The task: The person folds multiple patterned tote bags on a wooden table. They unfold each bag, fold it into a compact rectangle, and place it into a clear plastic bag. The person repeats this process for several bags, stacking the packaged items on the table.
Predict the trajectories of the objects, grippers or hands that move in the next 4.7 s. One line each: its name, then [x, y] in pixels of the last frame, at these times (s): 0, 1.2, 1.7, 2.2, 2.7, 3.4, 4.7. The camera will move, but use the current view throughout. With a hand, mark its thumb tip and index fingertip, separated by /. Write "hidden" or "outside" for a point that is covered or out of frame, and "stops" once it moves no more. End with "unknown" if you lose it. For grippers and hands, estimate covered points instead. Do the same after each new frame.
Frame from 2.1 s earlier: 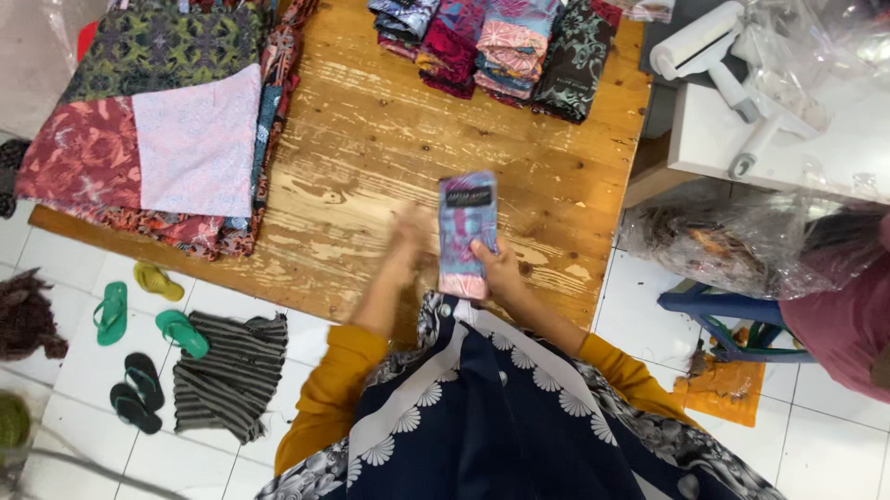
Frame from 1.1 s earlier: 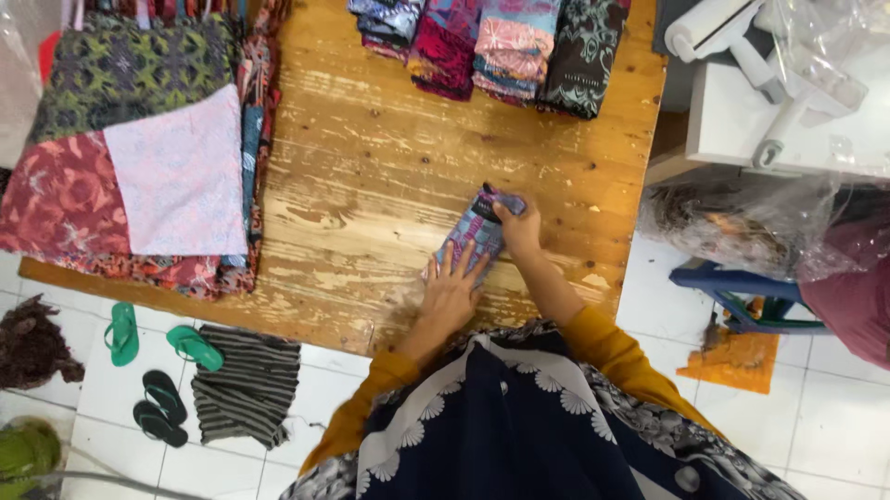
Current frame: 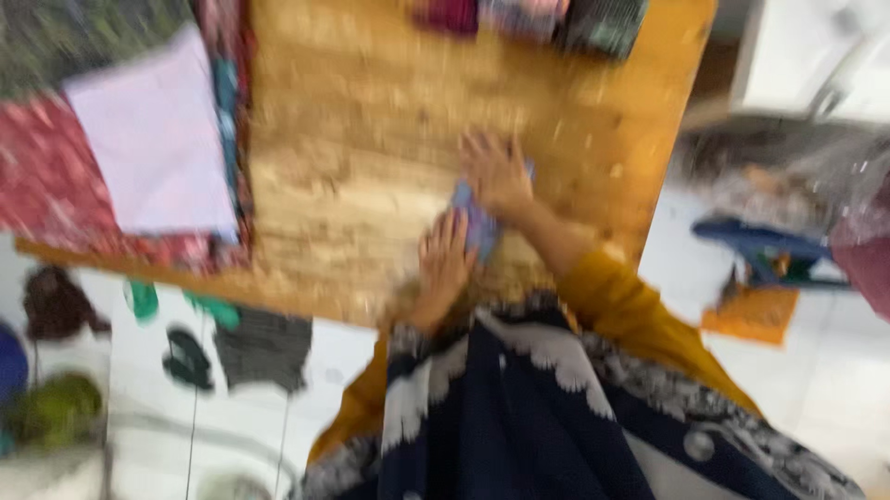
folded blue and pink batik bag: [483, 215] [417, 184] [432, 158] [406, 167] [430, 155] [450, 166] hidden
folded blue and pink batik bag: [526, 8] outside [519, 27] [604, 213] [614, 194] [582, 183] [459, 173]
left hand: [478, 251]/[464, 215] [426, 218]/[407, 178] [440, 197]/[422, 157] [421, 203]/[398, 162] [439, 176]/[417, 144] [417, 191]/[408, 148] [423, 172]/[445, 186]
right hand: [468, 182]/[464, 153] outside [585, 99]/[579, 55] [576, 213]/[577, 177] [571, 214]/[575, 179] [552, 216]/[553, 184] [487, 160]/[483, 161]

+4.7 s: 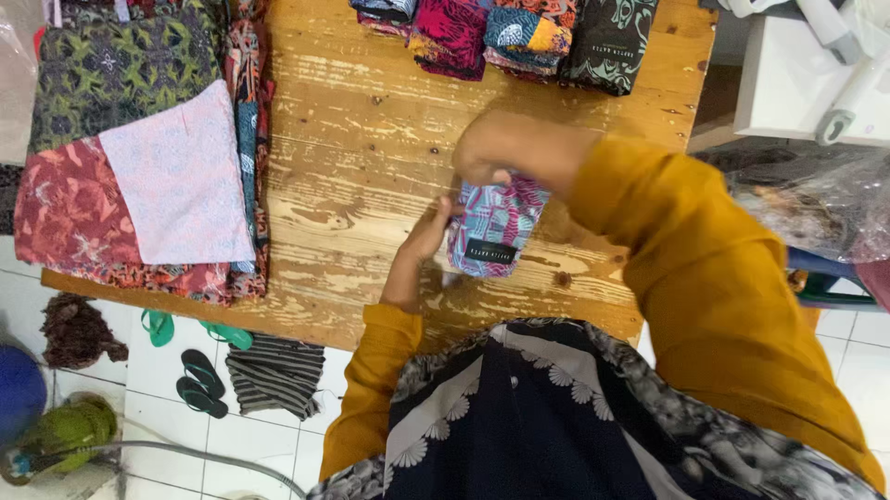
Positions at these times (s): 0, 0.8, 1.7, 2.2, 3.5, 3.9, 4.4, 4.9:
folded blue and pink batik bag: [496, 222] [491, 212] [497, 209] [491, 214] [502, 204] stops
folded orange and black batik bag: [531, 25] [531, 25] [531, 25] [531, 25] [519, 5] [531, 26] [496, 1] [385, 120]
left hand: [444, 195]/[464, 206] [474, 219]/[470, 221] [469, 214]/[468, 220] [469, 219]/[445, 211] outside/[454, 1] [534, 10]/[516, 8] outside [381, 166]/[381, 149]
right hand: [512, 186]/[506, 186] [520, 167]/[541, 154] [507, 194]/[551, 175] [490, 204]/[490, 188] [493, 231]/[510, 195] [495, 232]/[511, 195] [496, 227]/[515, 190] [500, 228]/[519, 191]

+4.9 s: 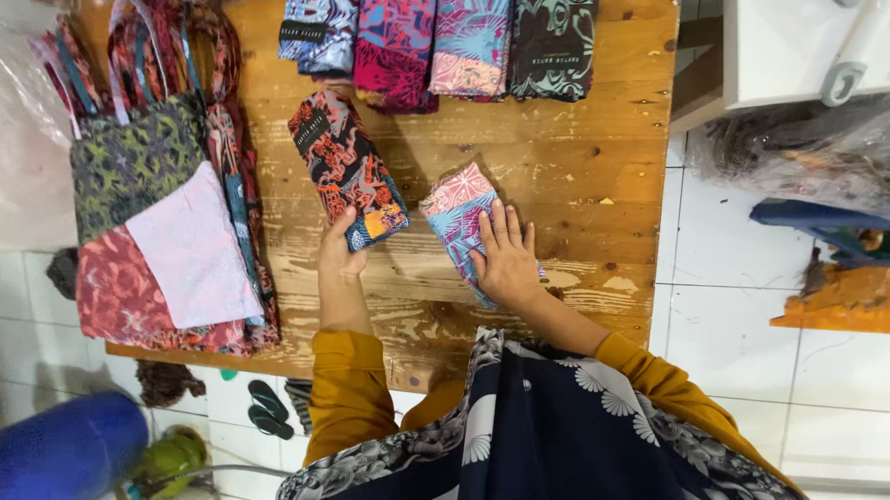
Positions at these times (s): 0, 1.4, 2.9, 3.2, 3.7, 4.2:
folded blue and pink batik bag: [473, 229] [480, 240] [485, 241] [482, 240] [469, 242] [471, 251]
folded orange and black batik bag: [348, 169] [349, 212] stops
folded blue batik bags with pink swirl band: [470, 44] [470, 44] [478, 59] [554, 159] [582, 239] [548, 233]
left hand: [353, 213]/[353, 193] [469, 229]/[437, 219] [468, 234]/[448, 223] [464, 234]/[447, 220] [454, 239]/[450, 223] [456, 240]/[443, 221]
right hand: [473, 255]/[486, 215] [488, 197]/[485, 174] [492, 41]/[498, 23] [573, 196]/[567, 153] [608, 253]/[590, 228] [510, 243]/[509, 235]

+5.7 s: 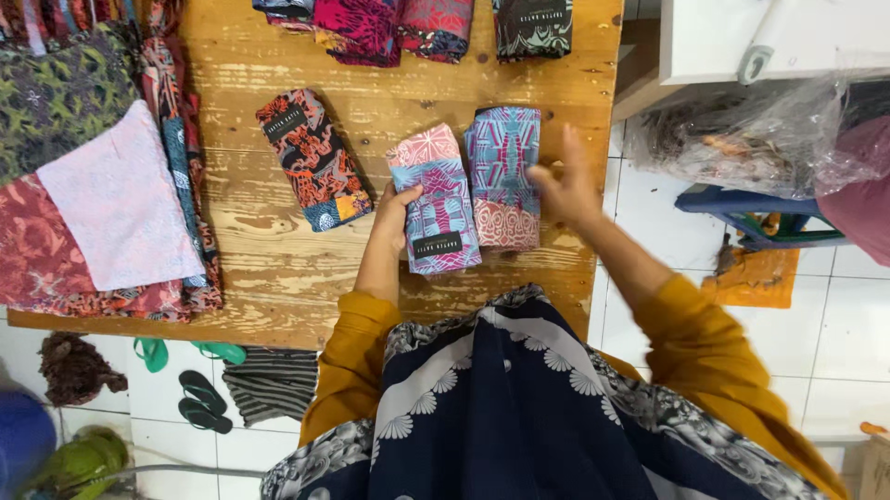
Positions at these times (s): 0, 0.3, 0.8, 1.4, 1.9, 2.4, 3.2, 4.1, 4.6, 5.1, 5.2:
folded blue and pink batik bag: [434, 199] [440, 203] [439, 198] [446, 202] [453, 192] [450, 157] [451, 172] [453, 185] outside outside outside
folded orange and black batik bag: [313, 160] [313, 160] [313, 160] [313, 160] [313, 160] [313, 160] outside [421, 16] stops
folded blue batik bags with pink swirl band: [506, 178] [507, 185] [516, 189] [517, 177] [510, 182] [495, 157] [495, 157] [515, 183] outside outside outside
left hand: [420, 190]/[415, 178] [425, 190]/[414, 174] [425, 188]/[417, 173] [429, 190]/[415, 178] [444, 174]/[405, 148] [467, 189]/[435, 146] [457, 188]/[408, 148] [457, 196]/[418, 149] outside outside outside
right hand: [528, 173]/[565, 126] [501, 223]/[520, 169] [514, 225]/[511, 196] [526, 211]/[525, 170] [525, 187]/[530, 153] [320, 164]/[344, 153] outside [514, 178]/[514, 161] outside outside outside

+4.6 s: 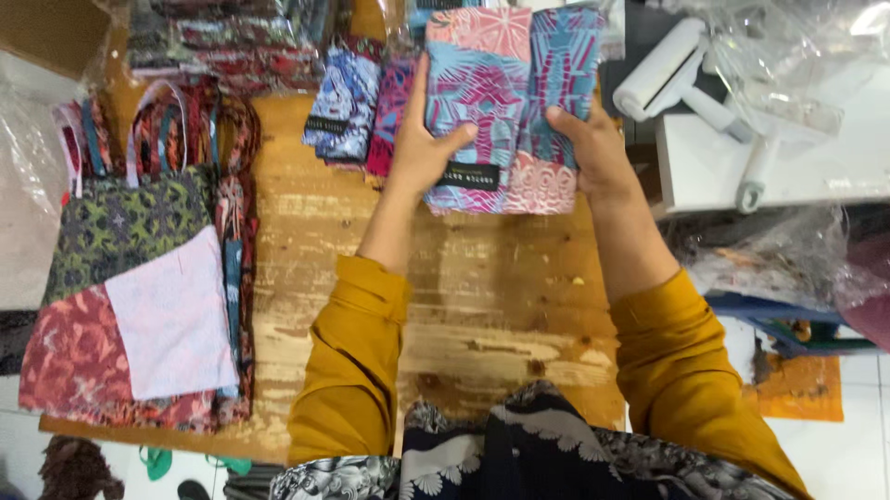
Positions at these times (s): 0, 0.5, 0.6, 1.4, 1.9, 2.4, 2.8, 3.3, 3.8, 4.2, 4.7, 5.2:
folded blue and pink batik bag: [474, 111] [395, 106] [392, 93] [482, 104] [472, 98] stops
folded blue batik bags with pink swirl band: [553, 111] [456, 111] [456, 99] [548, 106] stops
green, red and lilac patchwork tote bag: [132, 285] [132, 285] [132, 285] [132, 285] [132, 285] [132, 285] [132, 285] [137, 286] [144, 269] [242, 286] [412, 369] [441, 330]
left hand: [476, 132]/[426, 56] [397, 115]/[359, 66] [396, 113]/[359, 67] [484, 112]/[448, 62] [489, 143]/[489, 108] [451, 224]/[438, 184] [375, 362]/[372, 343] [237, 381]/[247, 367] [125, 349]/[134, 331] [192, 367]/[188, 358] [320, 372]/[304, 351] [341, 207]/[312, 185]
right hand: [547, 115]/[546, 86] [455, 100]/[456, 90] [456, 107]/[454, 99] [540, 103]/[554, 80] [529, 104]/[547, 67] [525, 173]/[512, 127] [437, 311]/[431, 296] [255, 296]/[264, 284] [290, 276]/[287, 258] [411, 276]/[415, 279] [525, 315]/[540, 276] [532, 177]/[543, 160]

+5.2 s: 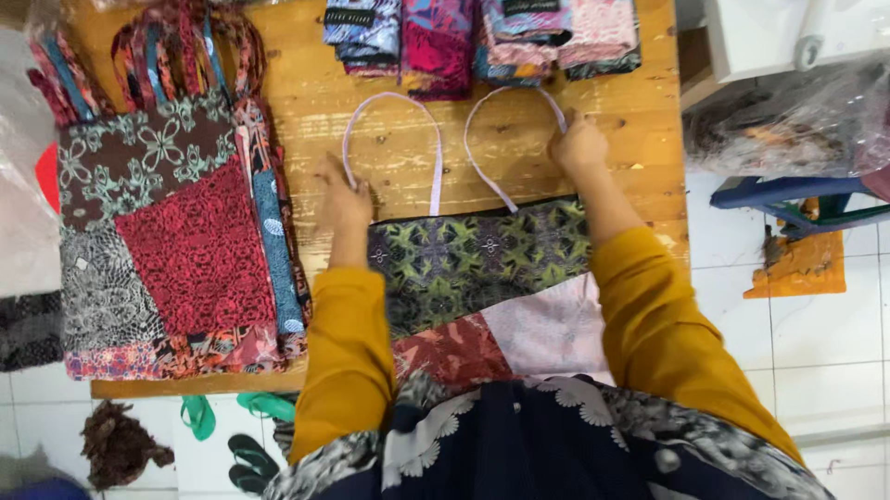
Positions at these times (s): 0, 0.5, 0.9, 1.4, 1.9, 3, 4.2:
green, red and lilac patchwork tote bag: [483, 299] [482, 314] [483, 314] [473, 275] [494, 305] [435, 272] [416, 296]
left hand: [360, 179]/[327, 157] [358, 277]/[367, 261] [357, 274]/[329, 237] [377, 264]/[363, 239] [395, 400]/[416, 380] [336, 307]/[335, 299] [329, 368]/[325, 368]
right hand: [559, 132]/[569, 114] [590, 210]/[594, 215] [575, 202]/[584, 184] [530, 230]/[534, 195] [639, 386]/[616, 360] [530, 184]/[523, 180] [483, 167]/[481, 164]

